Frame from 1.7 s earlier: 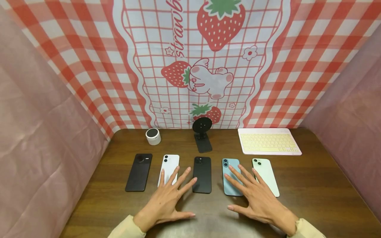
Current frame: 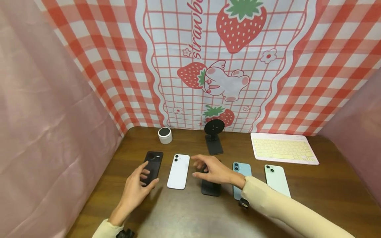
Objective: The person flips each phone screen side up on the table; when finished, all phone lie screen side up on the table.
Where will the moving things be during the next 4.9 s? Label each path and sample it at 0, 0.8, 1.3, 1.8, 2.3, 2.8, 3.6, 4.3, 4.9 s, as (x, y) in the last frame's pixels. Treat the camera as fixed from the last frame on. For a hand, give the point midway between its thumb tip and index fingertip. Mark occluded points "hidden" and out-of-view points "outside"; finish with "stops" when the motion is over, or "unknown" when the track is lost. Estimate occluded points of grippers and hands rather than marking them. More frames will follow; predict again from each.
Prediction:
left hand: (153, 170) (148, 174) (153, 177) (153, 177) (153, 177) (152, 176) (148, 175) (144, 172) (141, 175)
right hand: (191, 166) (165, 155) (161, 155) (159, 155) (158, 157) (157, 156) (157, 154) (158, 157) (159, 158)

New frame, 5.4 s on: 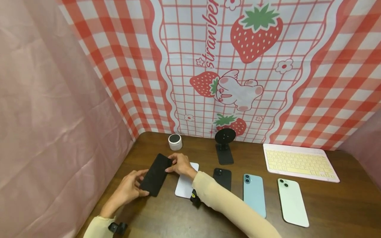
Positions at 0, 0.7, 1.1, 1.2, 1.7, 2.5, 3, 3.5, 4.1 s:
left hand: (148, 182) (148, 184) (149, 185) (149, 185) (148, 185) (162, 174) (181, 179) (191, 189) (194, 189)
right hand: (167, 164) (168, 165) (168, 164) (168, 164) (171, 164) (190, 166) (197, 169) stops

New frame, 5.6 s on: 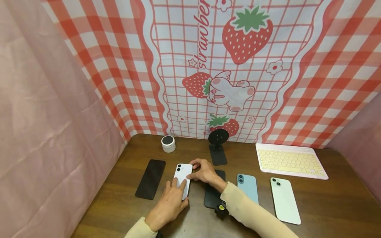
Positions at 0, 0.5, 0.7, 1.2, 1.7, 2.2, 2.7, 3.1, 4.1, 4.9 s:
left hand: (187, 189) (186, 186) (184, 186) (183, 186) (181, 185) (176, 183) (173, 185) (173, 190) (173, 192) (179, 189)
right hand: (188, 171) (188, 167) (188, 166) (187, 168) (186, 172) (185, 172) (187, 173) (187, 173) (188, 173) (198, 172)

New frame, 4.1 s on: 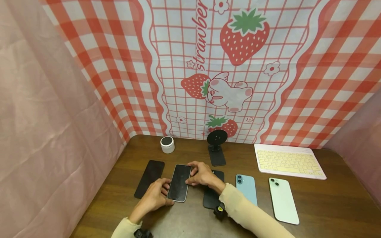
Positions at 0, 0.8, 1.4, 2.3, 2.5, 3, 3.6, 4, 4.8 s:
left hand: (172, 193) (178, 189) (203, 189) (221, 200) stops
right hand: (187, 174) (197, 172) (216, 170) (220, 175) stops

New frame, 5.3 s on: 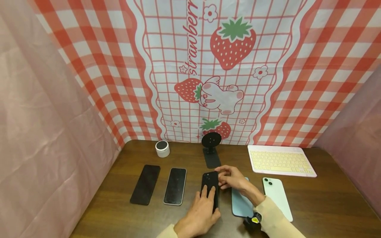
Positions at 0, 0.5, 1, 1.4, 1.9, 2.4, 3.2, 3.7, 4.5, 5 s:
left hand: (216, 198) (214, 192) (210, 189) (202, 188) (201, 194) (201, 197) (201, 197) (207, 196) (233, 207) (248, 212)
right hand: (216, 173) (214, 174) (213, 179) (211, 179) (211, 180) (211, 180) (211, 180) (215, 180) (234, 180) (242, 180)

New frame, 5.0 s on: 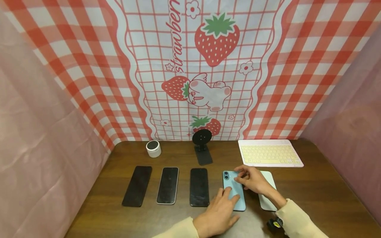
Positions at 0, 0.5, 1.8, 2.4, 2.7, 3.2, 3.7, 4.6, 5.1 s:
light blue phone: (234, 190) (234, 190) (234, 190) (234, 190) (234, 189) (234, 188) (235, 188) (243, 193) (238, 194)
left hand: (239, 206) (245, 202) (243, 200) (242, 199) (243, 197) (244, 197) (242, 193) (236, 188) (240, 203)

